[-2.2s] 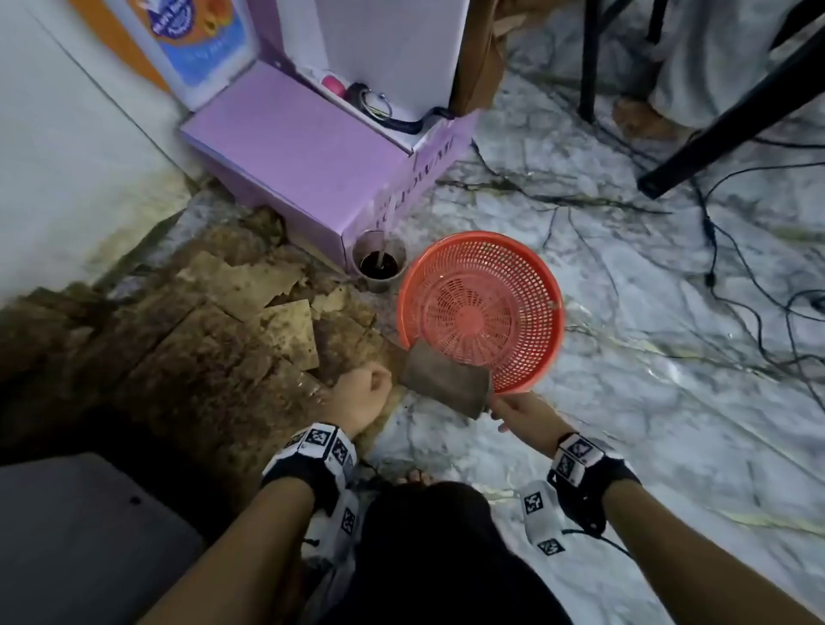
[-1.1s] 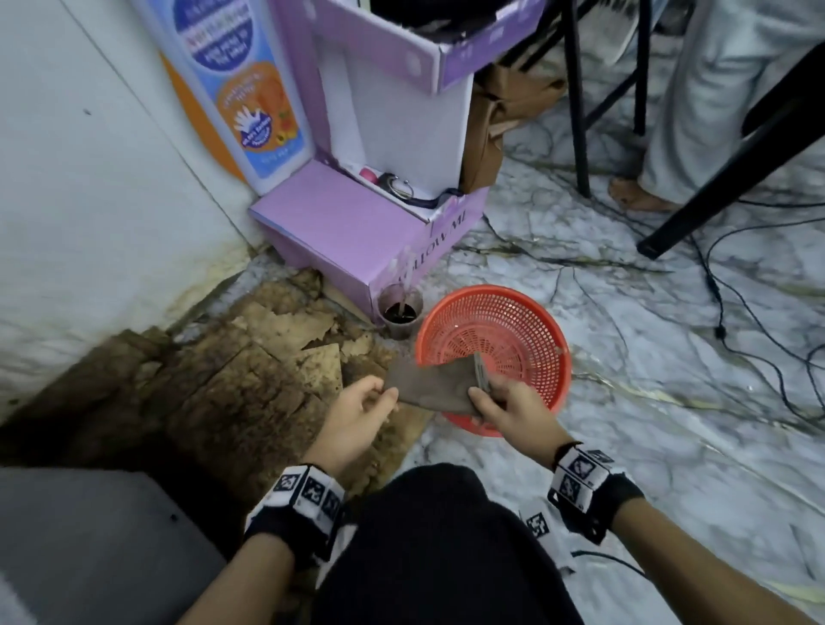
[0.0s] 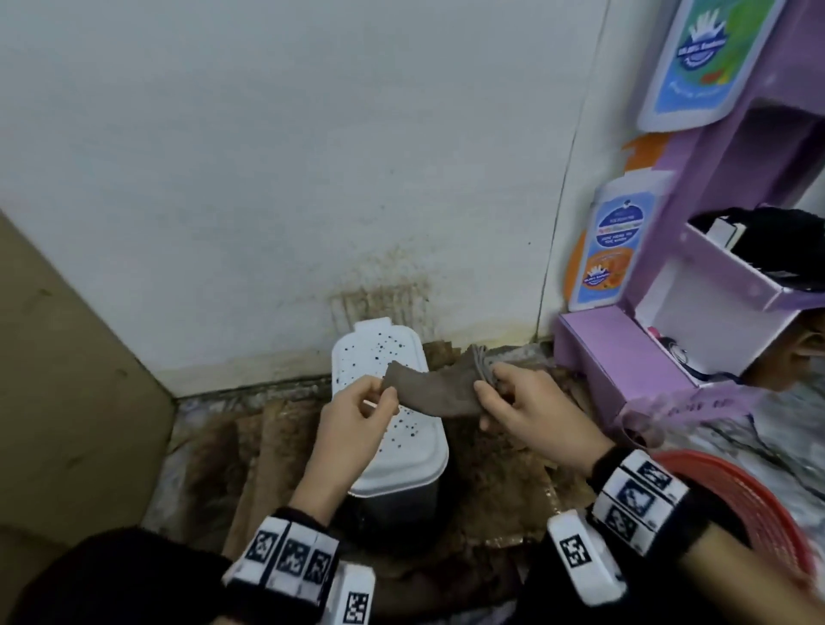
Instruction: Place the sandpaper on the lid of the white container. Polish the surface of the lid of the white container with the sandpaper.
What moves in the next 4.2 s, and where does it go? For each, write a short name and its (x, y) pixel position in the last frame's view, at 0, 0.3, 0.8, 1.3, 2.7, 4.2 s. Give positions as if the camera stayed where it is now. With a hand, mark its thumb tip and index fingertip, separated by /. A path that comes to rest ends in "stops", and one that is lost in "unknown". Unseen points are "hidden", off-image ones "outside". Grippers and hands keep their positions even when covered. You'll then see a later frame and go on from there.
folded grey-brown sandpaper: (438, 389) (416, 403) (410, 424) (401, 422) (406, 407) (401, 362)
left hand: (391, 389)/(395, 407) (377, 401)/(377, 414) (380, 389)/(379, 391) (350, 401)/(341, 384) (384, 467)/(328, 409) (382, 466)/(328, 409)
right hand: (476, 384)/(486, 402) (444, 405)/(460, 425) (395, 471)/(413, 495) (388, 425)/(399, 400) (394, 415)/(396, 376) (386, 367)/(392, 337)

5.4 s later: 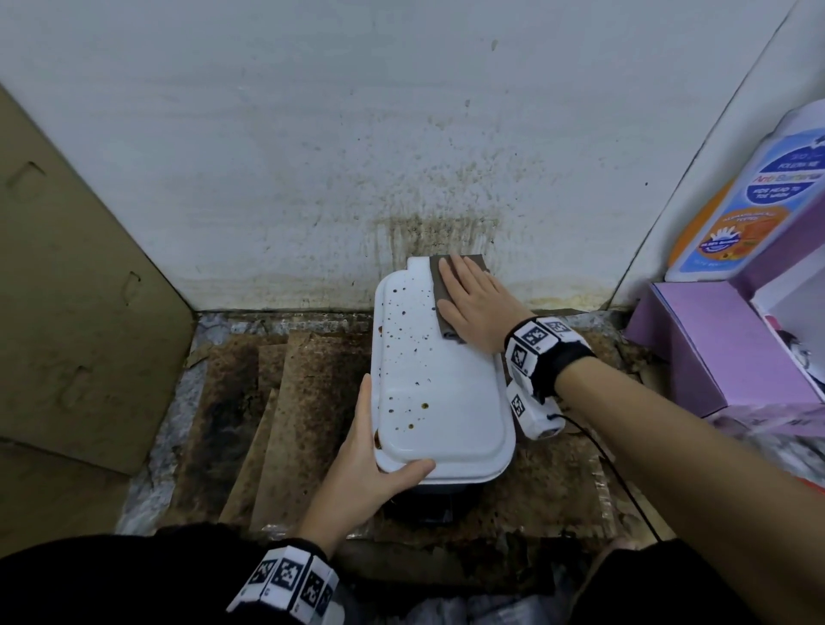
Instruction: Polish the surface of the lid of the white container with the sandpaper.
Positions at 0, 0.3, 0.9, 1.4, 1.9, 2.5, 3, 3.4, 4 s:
folded grey-brown sandpaper: (462, 296) (468, 309) (484, 431) (462, 321) (450, 279) (479, 391) (469, 346) (470, 313) (480, 412)
right hand: (444, 300)/(446, 263) (447, 314)/(453, 277) (464, 450)/(471, 390) (445, 331)/(445, 289) (439, 279)/(442, 246) (458, 402)/(464, 349) (448, 355)/(454, 309) (448, 323)/(452, 282) (461, 425)/(474, 364)

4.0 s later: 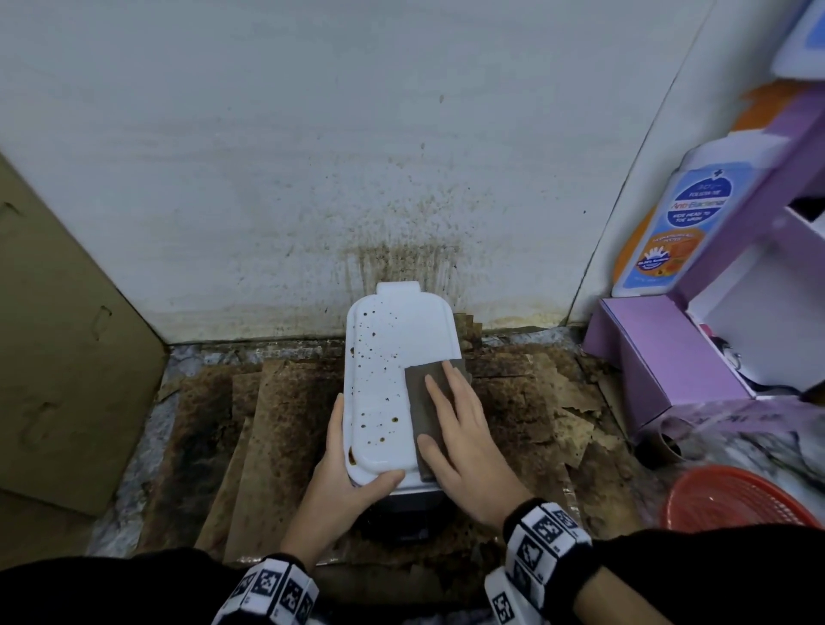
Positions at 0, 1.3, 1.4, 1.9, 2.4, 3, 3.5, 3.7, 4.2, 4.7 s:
folded grey-brown sandpaper: (440, 417) (441, 435) (440, 434) (435, 377) (440, 403) (436, 384) (420, 314) (416, 306) (433, 375) (432, 407)
left hand: (403, 474)/(340, 391) (403, 473)/(341, 393) (401, 471)/(339, 392) (397, 466)/(335, 390) (401, 472)/(338, 393) (397, 469)/(333, 391) (393, 465)/(330, 390) (394, 465)/(331, 390) (402, 472)/(339, 392) (408, 492)/(341, 390)
right hand: (422, 431)/(432, 374) (425, 446)/(442, 395) (425, 443)/(441, 394) (419, 377)/(432, 333) (430, 407)/(443, 359) (419, 383)/(433, 344) (408, 316)/(410, 281) (406, 306)/(405, 295) (416, 379)/(422, 336) (404, 413)/(412, 366)

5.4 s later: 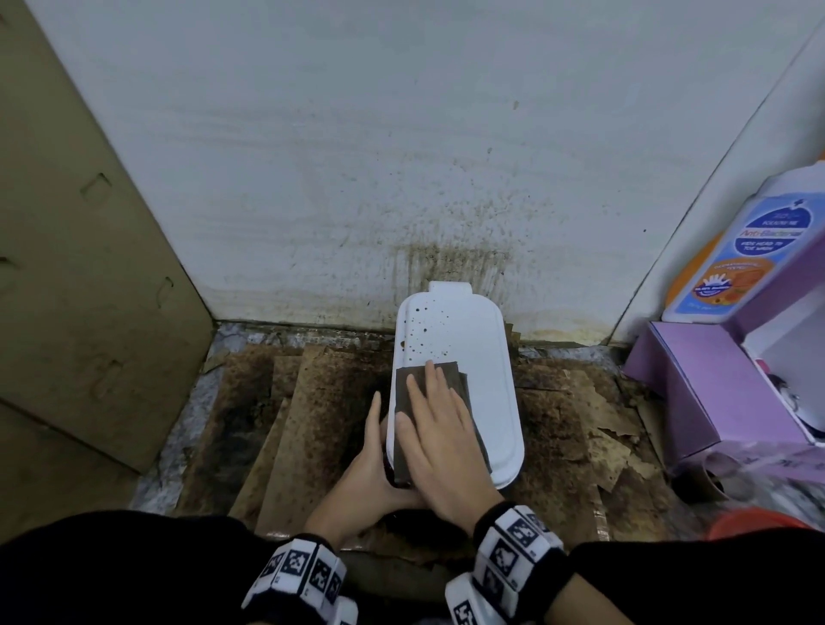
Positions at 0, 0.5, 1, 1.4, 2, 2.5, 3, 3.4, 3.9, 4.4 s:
folded grey-brown sandpaper: (436, 419) (440, 423) (435, 425) (436, 429) (430, 373) (434, 375) (437, 419) (431, 386) (434, 329) (436, 358)
left hand: (440, 493)/(374, 388) (456, 415)/(436, 369) (471, 428)/(445, 374) (464, 429)/(434, 373) (439, 363)/(429, 323) (441, 365)/(428, 323) (442, 411)/(432, 363) (440, 378)/(432, 335) (440, 323)/(428, 289) (441, 351)/(429, 311)
right hand: (403, 413)/(409, 371) (487, 402)/(494, 364) (491, 404)/(498, 367) (490, 405)/(497, 366) (490, 402)/(492, 363) (489, 404)/(493, 365) (485, 406)/(495, 366) stops

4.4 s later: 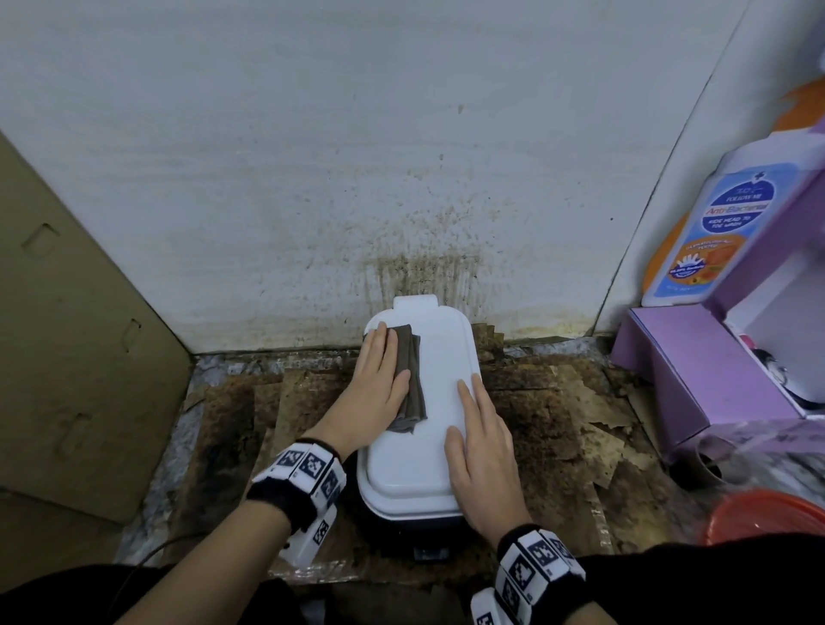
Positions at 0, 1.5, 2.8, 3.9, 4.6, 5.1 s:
folded grey-brown sandpaper: (402, 378) (404, 329) (402, 338) (401, 386) (408, 323) (403, 333)
left hand: (407, 370)/(391, 330) (409, 321)/(400, 293) (405, 335)/(388, 301) (410, 383)/(391, 336) (411, 308)/(403, 290) (407, 324)/(396, 295)

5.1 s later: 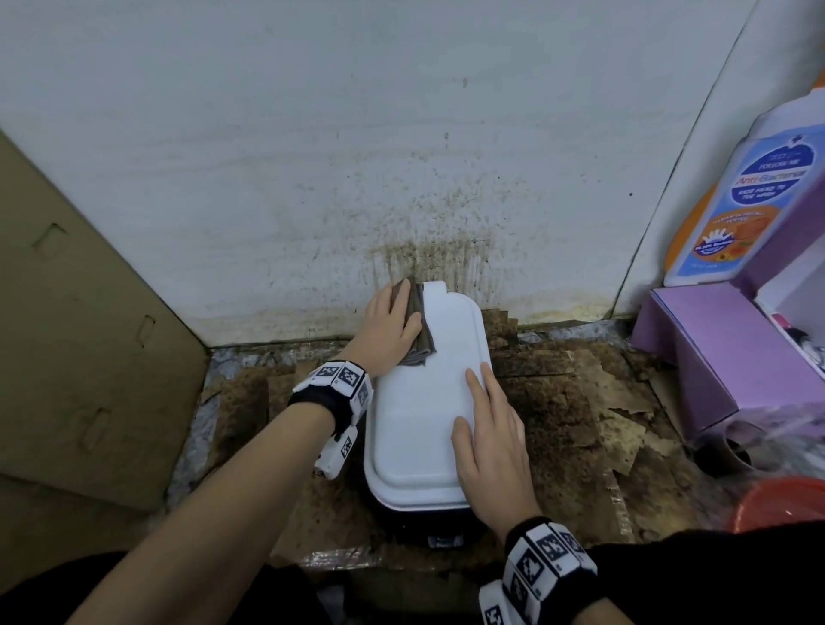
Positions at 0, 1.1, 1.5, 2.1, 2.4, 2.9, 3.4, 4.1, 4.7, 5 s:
folded grey-brown sandpaper: (411, 322) (413, 440) (413, 414) (413, 401) (413, 454) (416, 434) (464, 437) (462, 438) (462, 413) (470, 440)
left hand: (415, 313)/(403, 282) (417, 438)/(403, 384) (417, 408)/(400, 357) (417, 391)/(399, 344) (421, 450)/(405, 392) (419, 438)/(410, 406) (491, 431)/(468, 375) (401, 429)/(393, 388) (399, 434)/(392, 389) (402, 436)/(396, 390)
right hand: (461, 418)/(467, 372) (467, 417)/(472, 374) (465, 417)/(471, 371) (465, 418)/(472, 373) (466, 420)/(472, 375) (473, 411)/(472, 370) (546, 384)/(523, 358) (428, 446)/(456, 396) (444, 423)/(474, 359) (452, 453)/(483, 387)

